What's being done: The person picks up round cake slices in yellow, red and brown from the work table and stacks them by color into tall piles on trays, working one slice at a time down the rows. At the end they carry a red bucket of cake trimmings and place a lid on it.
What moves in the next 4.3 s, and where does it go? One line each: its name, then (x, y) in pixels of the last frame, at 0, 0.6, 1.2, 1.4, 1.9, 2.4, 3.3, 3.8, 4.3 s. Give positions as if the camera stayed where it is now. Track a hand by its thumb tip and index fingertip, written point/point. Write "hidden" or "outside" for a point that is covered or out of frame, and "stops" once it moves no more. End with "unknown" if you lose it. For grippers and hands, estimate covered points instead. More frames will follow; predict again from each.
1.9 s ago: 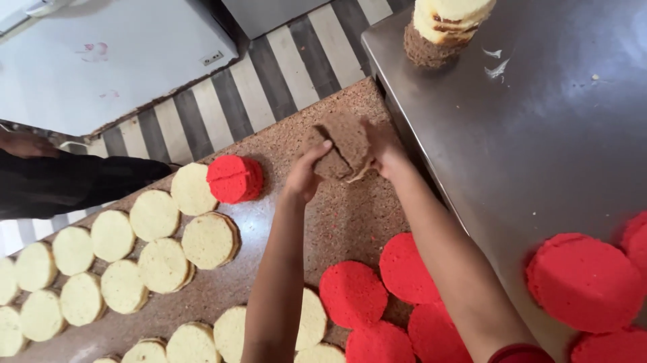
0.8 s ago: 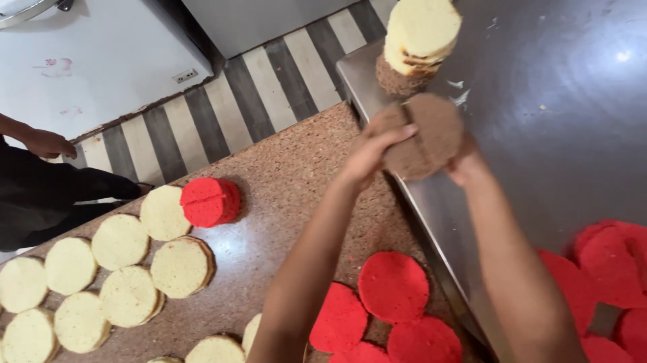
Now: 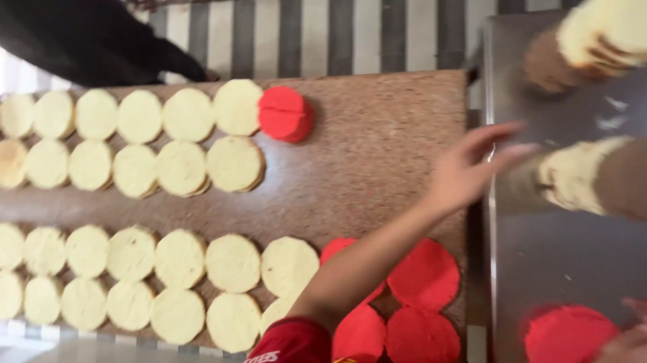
split red cake slice: (284, 113) (271, 111) (324, 112) (324, 114) (329, 122) (338, 117) (345, 173) (350, 190) (354, 190)
small red cake slice: hidden hidden (282, 117) (285, 119) (287, 180) (292, 164) (282, 170) stops
left hand: (510, 153)/(500, 127) (276, 118)/(264, 100) (276, 122)/(259, 115) (283, 125)/(265, 118) (285, 183)/(271, 182) (294, 180)/(272, 173) (329, 165)/(324, 150) (330, 186)/(328, 172) (322, 186)/(332, 169)
right hand: (589, 291)/(595, 266) (286, 106)/(299, 99) (338, 102)/(349, 97) (334, 105)/(347, 99) (344, 147)/(355, 143) (348, 131)/(370, 110) (360, 163)/(362, 160) (363, 184)/(365, 181) (373, 178)/(374, 175)

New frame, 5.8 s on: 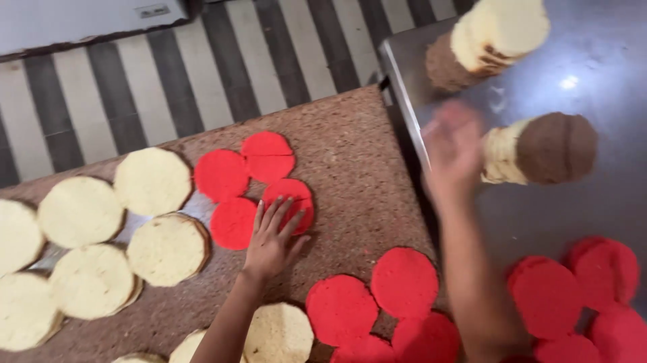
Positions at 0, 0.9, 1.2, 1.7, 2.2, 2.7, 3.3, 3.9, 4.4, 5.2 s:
split red cake slice: (290, 205) (267, 206) stops
small yellow cake slice: (508, 24) (449, 52) (316, 145) (297, 136) (300, 138) (302, 139) (320, 184) (315, 191) stops
small yellow cake slice: hidden hidden (447, 42) (447, 42) (447, 42) (447, 42) (447, 42) (447, 42) (473, 23) (404, 72)
left hand: (308, 235)/(304, 210) (197, 264)/(172, 279) (201, 262)/(174, 275) (207, 256)/(179, 269) (208, 256)/(180, 268) (213, 257)/(183, 269) (210, 256)/(182, 267) (205, 256)/(180, 269) (200, 257)/(176, 268) (207, 258)/(182, 270)
right hand: (431, 122)/(446, 107) (462, 50)/(455, 31) (332, 140)/(335, 129) (302, 140)/(321, 122) (316, 142)/(322, 131) (308, 145)/(317, 116) (328, 184)/(337, 170) (325, 184)/(339, 173) (513, 0)/outside (416, 70)/(424, 46)

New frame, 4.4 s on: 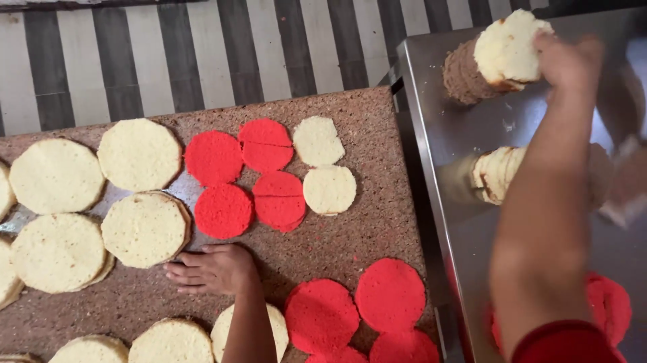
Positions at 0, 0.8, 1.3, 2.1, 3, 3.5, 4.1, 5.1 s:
small yellow cake slice: (514, 46) (444, 83) (372, 138) (388, 173) stops
brown cake slice: hidden (504, 60) (504, 60) (504, 60) (504, 60) (524, 48) (526, 58) (503, 98)
brown cake slice: hidden hidden hidden hidden hidden (468, 66) (468, 66) (446, 51)
left hand: (203, 246)/(176, 254) (210, 247)/(182, 257) (212, 246)/(184, 254) (207, 244)/(179, 253) (205, 243)/(174, 254) (203, 247)/(172, 258) (201, 246)/(172, 256) (436, 60)/(413, 43)
right hand: (551, 31)/(597, 20) (451, 84)/(461, 62) (379, 145)/(404, 135) (413, 219)/(428, 202) (527, 73)/(531, 76) (519, 56)/(526, 42) (525, 61)/(535, 54) (501, 104)/(521, 102)

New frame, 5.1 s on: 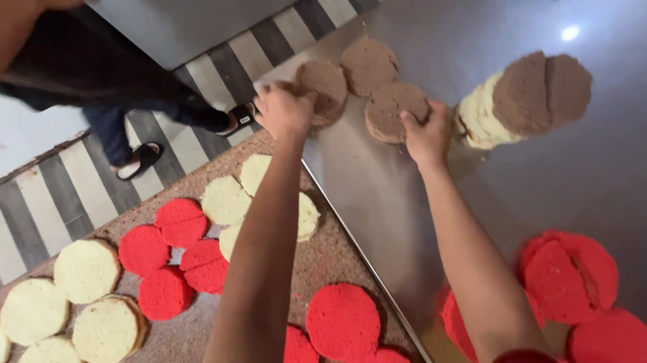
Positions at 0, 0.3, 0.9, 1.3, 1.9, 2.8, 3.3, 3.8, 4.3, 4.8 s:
split brown cake slice: (542, 93) (542, 93) (542, 93) (556, 122) (576, 130) (626, 206) (449, 40) (478, 52) (464, 107) (434, 83)
brown cake slice: (396, 111) (380, 112) (404, 141) stops
brown cake slice: (319, 89) (316, 138) (354, 172) stops
split yellow cake slice: hidden hidden hidden hidden hidden (514, 143) (514, 143) (514, 143) (514, 143) (477, 139)
left hand: (316, 98)/(290, 90) (314, 141)/(284, 145) (333, 234)/(323, 226) (439, 329)/(429, 314) (534, 131)/(497, 131) (587, 217)/(549, 190) (437, 52)/(413, 46) (470, 66)/(436, 71) (460, 123)/(438, 124) (430, 121)/(428, 132)
right hand: (405, 112)/(427, 102) (386, 117)/(414, 101) (502, 192)/(512, 179) (554, 103)/(553, 102) (572, 117)/(556, 117) (625, 184)/(603, 153) (461, 25)/(449, 22) (489, 47)/(482, 30) (474, 100)/(480, 86) (492, 88)/(471, 93)

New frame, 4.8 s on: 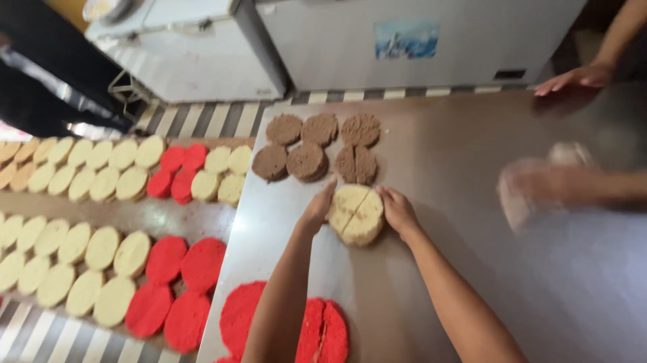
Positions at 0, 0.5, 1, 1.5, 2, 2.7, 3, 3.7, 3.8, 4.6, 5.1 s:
split brown cake slice: (356, 164) (364, 190) (343, 198) stops
split yellow cake slice: (356, 213) (370, 246) (379, 244) (375, 227) (380, 221) (403, 175) (404, 184) (406, 218) (389, 203) stops
yellow cake slice: hidden hidden hidden hidden hidden (354, 274) (354, 274) (354, 274) (354, 274) (457, 224) (437, 157)
cracked yellow cake slice: hidden hidden hidden hidden hidden hidden hidden hidden hidden (357, 258) (390, 256)
left hand: (332, 181)/(343, 196) (351, 190)/(358, 182) (360, 239)/(353, 227) (358, 231)/(356, 231) (366, 226)/(354, 223) (393, 178)/(381, 168) (392, 184)/(381, 179) (385, 212)/(384, 205) (374, 226)/(369, 221) (356, 259)/(335, 230) (403, 274)/(374, 233)
right hand: (380, 186)/(378, 187) (380, 196)/(383, 184) (395, 243)/(403, 237) (378, 228)/(387, 225) (387, 221)/(388, 219) (412, 175)/(418, 173) (414, 183)/(423, 179) (421, 223)/(433, 212) (412, 238)/(424, 228) (476, 226)/(473, 220) (447, 161)/(463, 158)

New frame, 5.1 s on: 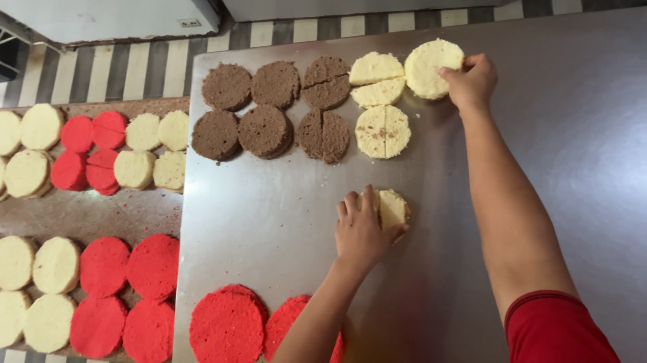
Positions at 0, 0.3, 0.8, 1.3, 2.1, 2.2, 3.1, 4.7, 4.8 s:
yellow cake slice: (435, 69) (454, 125) (397, 154) (397, 154) (397, 154) (397, 154) (397, 154) hidden hidden
cracked yellow cake slice: (389, 212) (398, 221) (399, 247) outside outside outside outside hidden hidden
left hand: (407, 231)/(365, 185) (393, 268)/(379, 189) (387, 285)/(376, 224) outside outside outside/(333, 354) outside unknown
right hand: (445, 70)/(465, 63) (465, 117)/(485, 107) (419, 231)/(427, 209) outside outside outside/(372, 362) outside outside outside

